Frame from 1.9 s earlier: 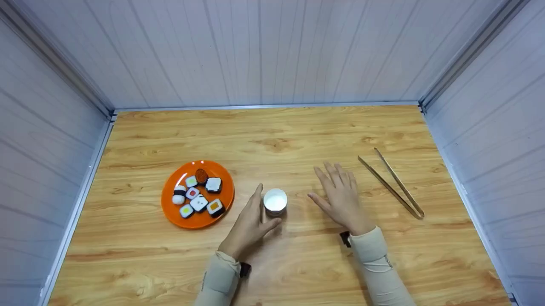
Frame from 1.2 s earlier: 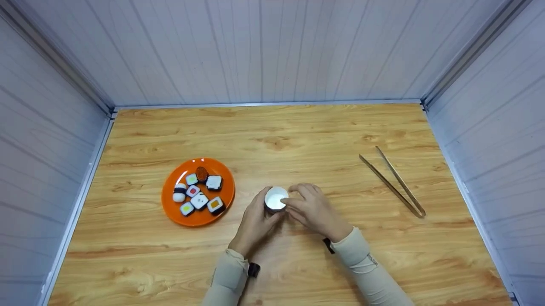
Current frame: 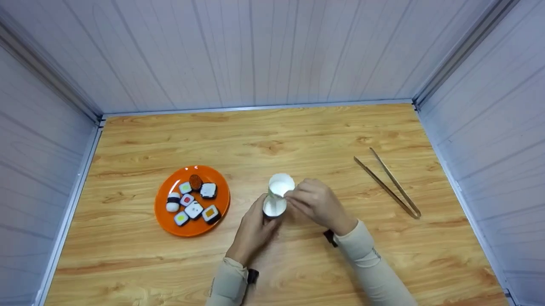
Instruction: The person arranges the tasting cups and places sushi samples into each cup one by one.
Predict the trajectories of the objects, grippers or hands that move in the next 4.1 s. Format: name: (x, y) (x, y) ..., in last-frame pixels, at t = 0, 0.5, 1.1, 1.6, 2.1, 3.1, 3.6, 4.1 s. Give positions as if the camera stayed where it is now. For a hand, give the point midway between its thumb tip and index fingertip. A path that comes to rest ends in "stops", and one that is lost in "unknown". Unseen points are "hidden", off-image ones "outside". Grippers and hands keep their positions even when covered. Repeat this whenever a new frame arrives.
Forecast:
white paper tasting cup: (281, 186) (260, 155) stops
white paper tasting cup: (274, 207) (274, 207) (274, 206) (274, 206) (274, 206) (275, 202) (284, 160) (278, 152)
right hand: (283, 196) (262, 164) (254, 160) (272, 182) (280, 212) (277, 211) (283, 169) (277, 158)

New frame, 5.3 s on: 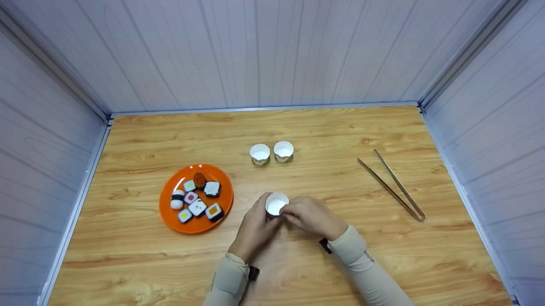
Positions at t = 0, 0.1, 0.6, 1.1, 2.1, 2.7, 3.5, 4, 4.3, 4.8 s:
white paper tasting cup: (277, 204) (277, 204) (277, 204) (281, 198) (308, 150) stops
white paper tasting cup: hidden hidden hidden (274, 208) (277, 205) (277, 205) (276, 205) (277, 204) (277, 204) (296, 168)
right hand: (280, 214) (280, 214) (280, 215) (284, 208) (304, 158) (299, 165) (276, 215) (278, 217) (278, 217) (297, 182)

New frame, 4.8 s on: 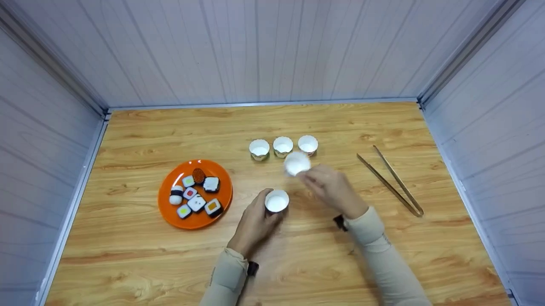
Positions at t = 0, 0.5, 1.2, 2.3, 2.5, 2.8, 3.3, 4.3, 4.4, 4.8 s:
white paper tasting cup: (296, 164) (338, 135) (333, 144) stops
white paper tasting cup: (277, 201) (277, 201) (277, 201) (277, 201) (277, 201) (277, 200) (279, 179) (261, 177) stops
right hand: (297, 178) (332, 144) (328, 148) (281, 210) (281, 211) (283, 211) (282, 191) (265, 182) (266, 180) (279, 188)

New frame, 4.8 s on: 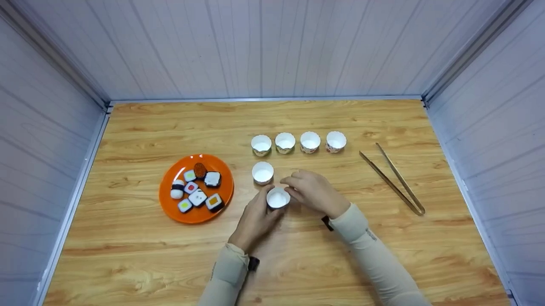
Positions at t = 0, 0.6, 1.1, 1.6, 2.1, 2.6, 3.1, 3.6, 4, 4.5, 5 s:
white paper tasting cup: (278, 198) (278, 198) (278, 196) (292, 173) stops
white paper tasting cup: hidden hidden hidden (278, 199) (278, 199) (279, 199) (278, 198) (278, 199) (278, 198) (285, 190) (317, 169)
right hand: (281, 185) (283, 207) (283, 207) (292, 184) (290, 181) (294, 179) (284, 207) (283, 207) (282, 207) (288, 201) (315, 178)

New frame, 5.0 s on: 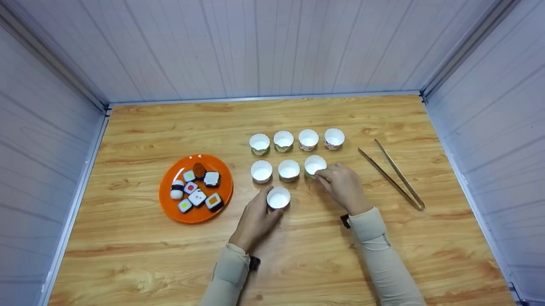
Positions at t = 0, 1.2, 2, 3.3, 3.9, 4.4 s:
white paper tasting cup: (278, 198) (278, 198) (298, 180) (338, 166) stops
left hand: (274, 196) (273, 196) (272, 196) (272, 197) (259, 203) (239, 202)
right hand: (313, 175) (281, 206) (298, 191) (337, 173) (339, 178) (342, 177)

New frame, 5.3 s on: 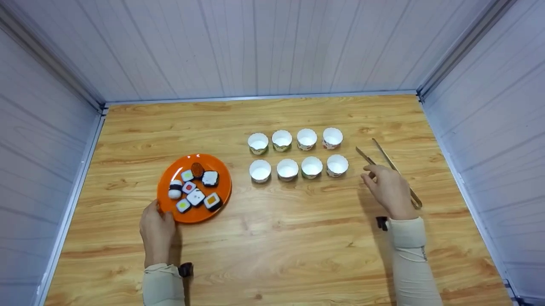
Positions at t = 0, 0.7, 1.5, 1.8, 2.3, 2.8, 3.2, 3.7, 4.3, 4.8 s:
metal tongs: (386, 170) (391, 175) (368, 150) (301, 162) (250, 183) (242, 188) (243, 189) (262, 171) (285, 155) (285, 156)
white-topped square sushi piece: (210, 178) (210, 178) (210, 178) (210, 178) (210, 178) (210, 179) (211, 180) (231, 154) (258, 136) (258, 138)
right hand: (360, 171) (385, 176) (366, 150) (300, 159) (251, 183) (242, 186) (244, 187) (263, 169) (285, 154) (284, 154)

